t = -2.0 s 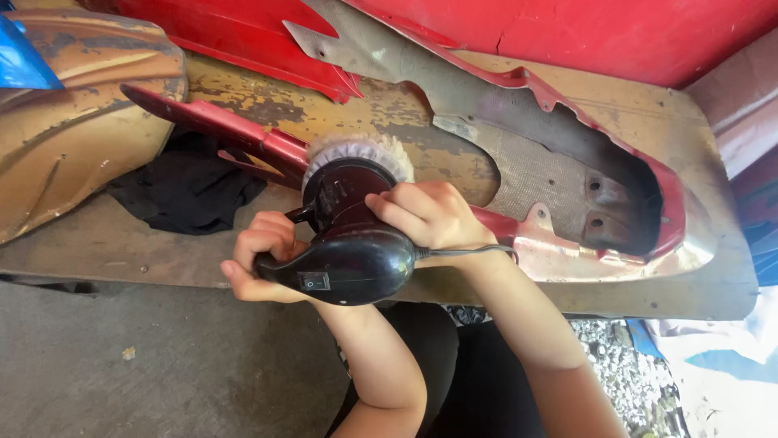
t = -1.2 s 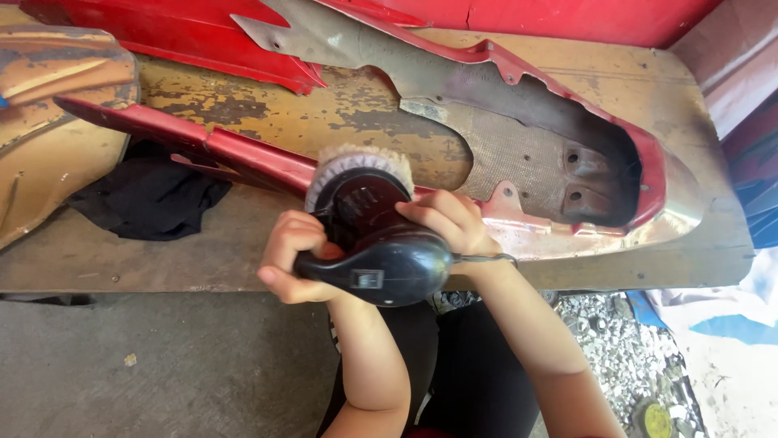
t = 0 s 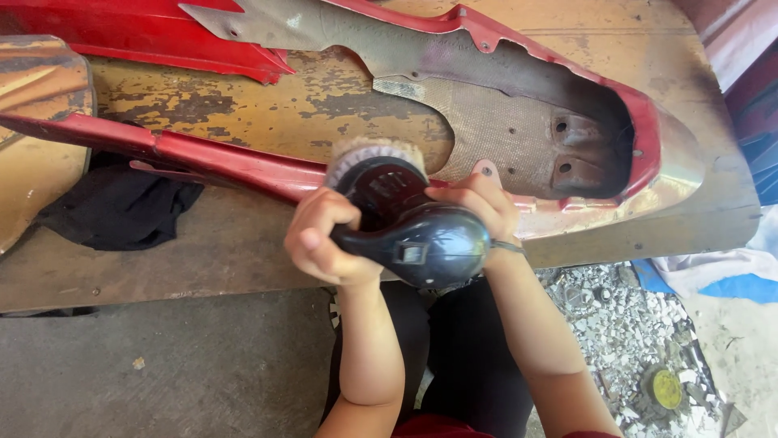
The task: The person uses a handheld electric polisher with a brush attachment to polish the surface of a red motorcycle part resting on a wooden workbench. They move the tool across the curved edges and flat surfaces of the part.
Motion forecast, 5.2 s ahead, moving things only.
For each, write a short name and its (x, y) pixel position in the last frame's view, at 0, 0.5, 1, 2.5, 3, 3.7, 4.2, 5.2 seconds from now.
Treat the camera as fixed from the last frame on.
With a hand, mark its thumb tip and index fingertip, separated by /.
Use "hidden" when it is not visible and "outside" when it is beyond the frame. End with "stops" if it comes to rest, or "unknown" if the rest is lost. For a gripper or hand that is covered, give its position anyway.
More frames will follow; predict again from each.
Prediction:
black electric polisher: (399, 219) (402, 213) (399, 207) (451, 213) (518, 175) (530, 181) (551, 218) (546, 204)
left hand: (310, 226)/(354, 226) (296, 218)/(345, 220) (278, 218)/(335, 218) (348, 165)/(381, 183) (511, 78)/(493, 107) (531, 89)/(506, 124) (549, 147)/(511, 174) (521, 131)/(496, 165)
right hand: (436, 208)/(432, 188) (430, 205)/(429, 180) (428, 203)/(426, 177) (468, 195)/(457, 171) (482, 204)/(508, 154) (493, 212)/(516, 172) (520, 245)/(566, 178) (510, 236)/(557, 160)

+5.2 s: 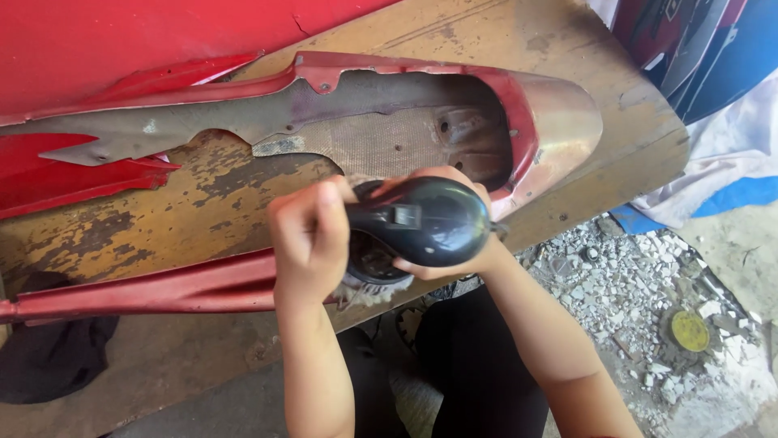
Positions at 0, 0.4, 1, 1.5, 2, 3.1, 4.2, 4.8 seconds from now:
black electric polisher: (407, 231) (443, 209) (448, 222) (476, 255) (493, 259) (503, 219) (443, 218) (427, 217)
left hand: (333, 186)/(343, 216) (387, 163)/(389, 190) (397, 192)/(390, 214) (458, 260)/(435, 260) (464, 222)/(459, 226) (453, 194)/(464, 200) (381, 192)/(381, 211) (363, 193)/(365, 212)
right hand: (397, 268)/(407, 183) (437, 240)/(453, 162) (439, 215)/(453, 181) (462, 252)/(469, 218) (470, 280)/(489, 214) (500, 236)/(519, 187) (439, 247)/(450, 176) (430, 247)/(436, 186)

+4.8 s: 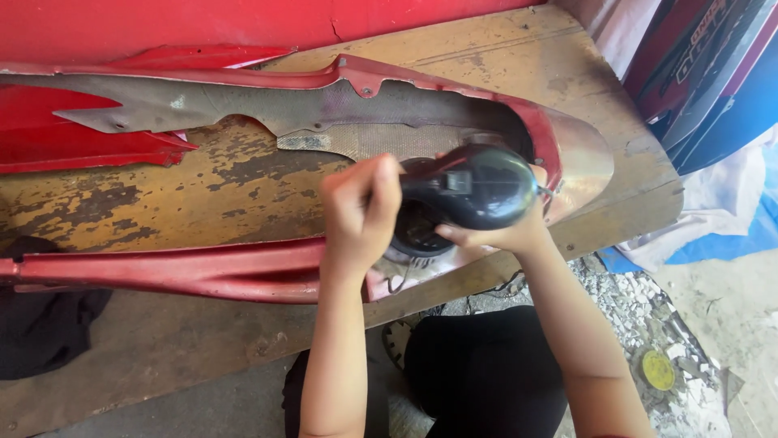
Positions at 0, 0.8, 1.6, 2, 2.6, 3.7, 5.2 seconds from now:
black electric polisher: (452, 201) (440, 228) (465, 235) (451, 223) (476, 218) (524, 216) (434, 133)
left hand: (398, 165)/(394, 188) (381, 191)/(377, 216) (412, 203)/(406, 227) (388, 192)/(391, 219) (426, 192)/(422, 213) (489, 192)/(478, 202) (400, 88)/(398, 126)
right hand: (447, 235)/(458, 174) (425, 264)/(436, 190) (441, 268)/(464, 200) (450, 264)/(454, 184) (463, 248)/(475, 176) (504, 242)/(526, 183) (440, 163)/(447, 124)

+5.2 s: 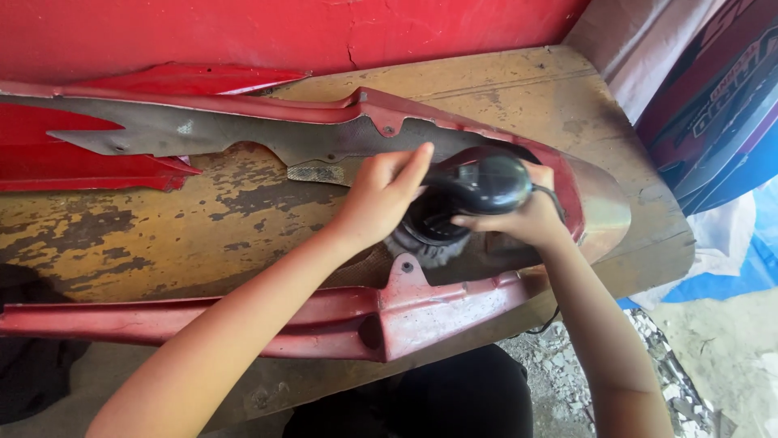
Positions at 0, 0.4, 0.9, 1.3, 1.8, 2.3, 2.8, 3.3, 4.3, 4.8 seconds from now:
black electric polisher: (459, 195) (442, 220) (433, 232) (439, 222) (462, 218) (490, 231) (497, 239) (475, 227) (437, 184) (431, 173)
left hand: (430, 151)/(422, 185) (401, 187)/(398, 223) (395, 202)/(396, 239) (405, 188)/(403, 225) (426, 181)/(418, 215) (462, 198)/(451, 222) (461, 197)/(448, 231) (437, 186)/(424, 218) (403, 141)/(396, 173) (401, 130)/(395, 158)
right hand: (462, 223)/(472, 184) (447, 252)/(446, 203) (435, 265)/(430, 211) (447, 251)/(450, 212) (458, 244)/(463, 191) (483, 259)/(491, 206) (491, 269)/(505, 212) (471, 257)/(478, 206) (440, 209)/(445, 159) (432, 198)/(436, 150)

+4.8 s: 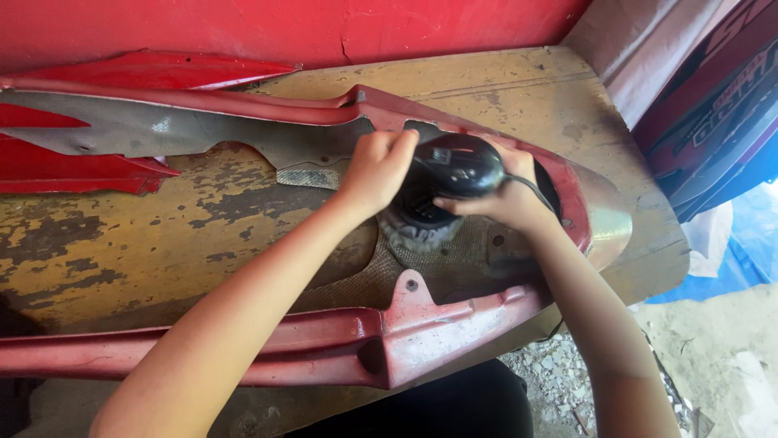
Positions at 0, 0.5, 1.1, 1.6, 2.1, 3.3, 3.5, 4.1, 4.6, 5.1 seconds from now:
black electric polisher: (442, 178) (436, 180) (423, 168) (420, 179) (437, 175) (481, 173) (477, 163) (501, 169) (523, 191) (599, 215)
left hand: (414, 130)/(403, 159) (407, 132)/(397, 161) (394, 114)/(387, 139) (396, 120)/(391, 145) (408, 116)/(394, 148) (454, 120)/(439, 146) (448, 112)/(433, 140) (472, 120)/(455, 149) (501, 141)/(479, 170) (490, 261)/(456, 243)
right hand: (444, 205)/(450, 154) (438, 209)/(444, 150) (422, 194)/(430, 139) (419, 203)/(429, 148) (438, 200)/(448, 139) (481, 201)/(496, 147) (479, 188)/(495, 137) (502, 194)/(517, 142) (525, 216)/(540, 162) (597, 240)/(637, 201)

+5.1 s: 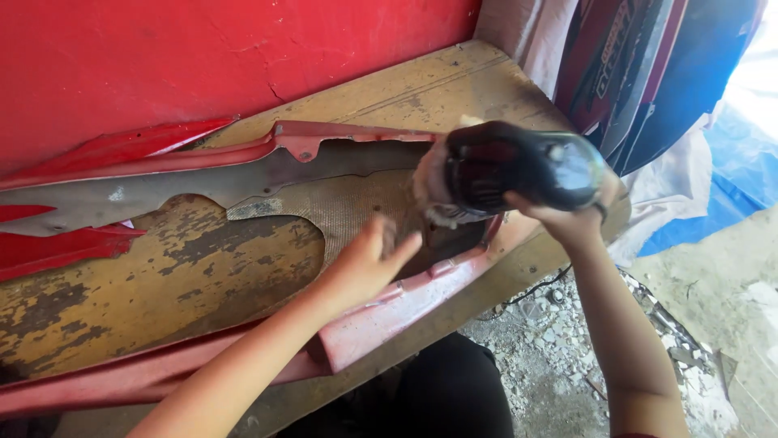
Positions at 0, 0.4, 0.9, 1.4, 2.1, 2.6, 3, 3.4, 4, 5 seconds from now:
black electric polisher: (511, 173) (531, 187) (559, 208) (522, 244) (498, 245) (551, 252) (571, 260) (527, 240) (531, 223) (512, 151)
red motorcycle tail fairing: (340, 207) (358, 218) (345, 238) (322, 245) stops
left hand: (418, 242)/(393, 233) (437, 289)/(395, 280) (417, 321)/(378, 318) (507, 194)/(477, 215) (465, 202)/(458, 221) (522, 213)/(513, 221) (553, 228)/(539, 236) (498, 203)/(488, 211) (498, 195)/(487, 189) (480, 95)/(464, 128)
right hand: (514, 197)/(543, 149) (538, 214)/(557, 172) (570, 225)/(586, 186) (503, 263)/(526, 215) (481, 264)/(494, 222) (517, 272)/(560, 210) (537, 279)/(574, 219) (499, 263)/(535, 200) (497, 245)/(542, 183) (496, 173)/(519, 131)

